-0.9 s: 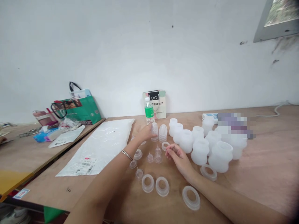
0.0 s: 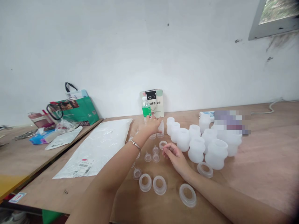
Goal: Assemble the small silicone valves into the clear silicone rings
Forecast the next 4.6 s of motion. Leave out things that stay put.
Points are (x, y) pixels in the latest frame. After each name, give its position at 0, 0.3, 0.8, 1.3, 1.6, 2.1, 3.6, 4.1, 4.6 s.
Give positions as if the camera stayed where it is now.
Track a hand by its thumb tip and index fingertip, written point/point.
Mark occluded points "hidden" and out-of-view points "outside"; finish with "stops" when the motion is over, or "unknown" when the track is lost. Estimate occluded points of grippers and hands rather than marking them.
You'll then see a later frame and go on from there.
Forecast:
clear silicone ring: (163, 145) (163, 145) (162, 145) (161, 145) (165, 148) (164, 149) (162, 151) (162, 153) (162, 156)
small silicone valve: (156, 149) (156, 149) (156, 149) (154, 145) (155, 138) (161, 143) (162, 151) (162, 153) (162, 156)
left hand: (161, 132)/(160, 121) (161, 127)/(160, 117) (156, 150)/(155, 147) (156, 146)/(155, 144) (156, 138)/(159, 131) (161, 146)/(158, 146) (166, 158)/(165, 145) (164, 156)/(160, 152) (166, 161)/(161, 155)
right hand: (163, 147)/(164, 151) (165, 146)/(166, 148) (164, 150)/(160, 143) (161, 147)/(161, 140) (168, 146)/(164, 142) (168, 146)/(163, 145) (165, 152)/(164, 151) (164, 151)/(165, 153) (163, 154)/(167, 156)

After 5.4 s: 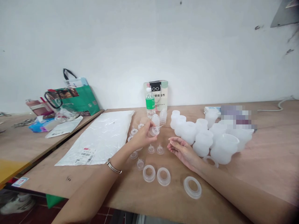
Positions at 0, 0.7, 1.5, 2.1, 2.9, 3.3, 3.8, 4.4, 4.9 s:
clear silicone ring: (155, 130) (157, 140) stops
clear silicone ring: (164, 176) (164, 176) (164, 176) (164, 176) (159, 139) (162, 143) (165, 142) stops
small silicone valve: (155, 129) (157, 139) stops
small silicone valve: (160, 150) (160, 149) (163, 147) (165, 145) (167, 142) stops
left hand: (156, 136)/(157, 129) (158, 140)/(155, 135) (137, 121)/(138, 124) (151, 127)/(152, 131) (162, 143)/(158, 134) (165, 148)/(167, 137) (163, 141)/(162, 143) (161, 139)/(161, 141) (160, 140)/(160, 141)
right hand: (171, 141)/(171, 140) (160, 153)/(159, 148) (164, 147)/(165, 147) (164, 144)/(167, 145) (163, 145)/(165, 140) (166, 146)/(168, 137) (167, 143)/(169, 136) (168, 143)/(166, 136) (169, 143)/(166, 137)

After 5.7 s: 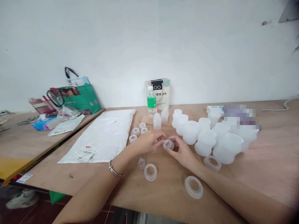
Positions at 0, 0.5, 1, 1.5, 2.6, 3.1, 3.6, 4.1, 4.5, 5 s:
clear silicone ring: (150, 172) (150, 172) (151, 173) (166, 138) (169, 139) (171, 140) (171, 139) (171, 140) (173, 139) (161, 138)
small silicone valve: (153, 149) (153, 149) (153, 147) (159, 146) (168, 139) (168, 139) (169, 138) (169, 139) (171, 138) (161, 136)
left hand: (165, 142)/(166, 139) (155, 148)/(154, 143) (155, 149)/(156, 145) (161, 152)/(164, 143) (166, 147)/(167, 128) (167, 142)/(168, 140) (166, 139)/(164, 138) (166, 136)/(163, 136) (166, 141)/(165, 141) (160, 133)/(159, 134)
right hand: (165, 148)/(167, 142) (173, 143)/(173, 136) (158, 182)/(153, 177) (169, 144)/(169, 140) (169, 145)/(169, 137) (169, 146)/(171, 133) (169, 145)/(172, 135) (171, 145)/(171, 135) (171, 144)/(172, 135) (170, 146)/(173, 130)

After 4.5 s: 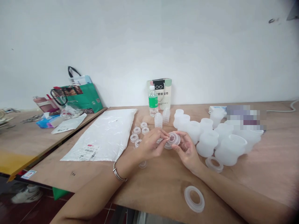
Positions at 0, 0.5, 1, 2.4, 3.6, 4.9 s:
clear silicone ring: (174, 139) (162, 137) (151, 144) (149, 144) stops
clear silicone ring: (194, 198) (194, 198) (194, 198) (164, 143) (164, 144) (157, 147)
small silicone valve: (172, 138) (162, 136) (151, 142) hidden hidden hidden
small silicone valve: (143, 164) (143, 164) (143, 164) (163, 133) (165, 144) (164, 146)
left hand: (167, 141)/(167, 140) (161, 133)/(160, 133) (152, 140)/(151, 139) (161, 139)/(162, 133) (167, 151)/(167, 134) (161, 156)/(160, 140)
right hand: (172, 144)/(174, 134) (171, 146)/(175, 130) (176, 143)/(172, 139) (170, 143)/(165, 143) stops

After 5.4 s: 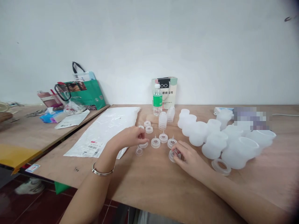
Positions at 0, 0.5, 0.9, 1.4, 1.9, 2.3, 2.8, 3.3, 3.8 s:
clear silicone ring: (221, 167) (203, 156) (191, 149) (177, 142) (182, 143) (180, 144) (176, 148) (176, 147) (179, 155)
small silicone valve: (139, 151) (140, 151) (143, 148) (166, 129) (180, 140) (180, 144) (177, 148) (177, 146) (180, 153)
left hand: (146, 140)/(141, 142) (141, 153)/(140, 149) (146, 147)/(152, 147) (163, 134)/(162, 128) (179, 149)/(180, 143) (181, 153)/(182, 143) (181, 156)/(182, 142) (183, 155)/(180, 141) (184, 163)/(184, 148)

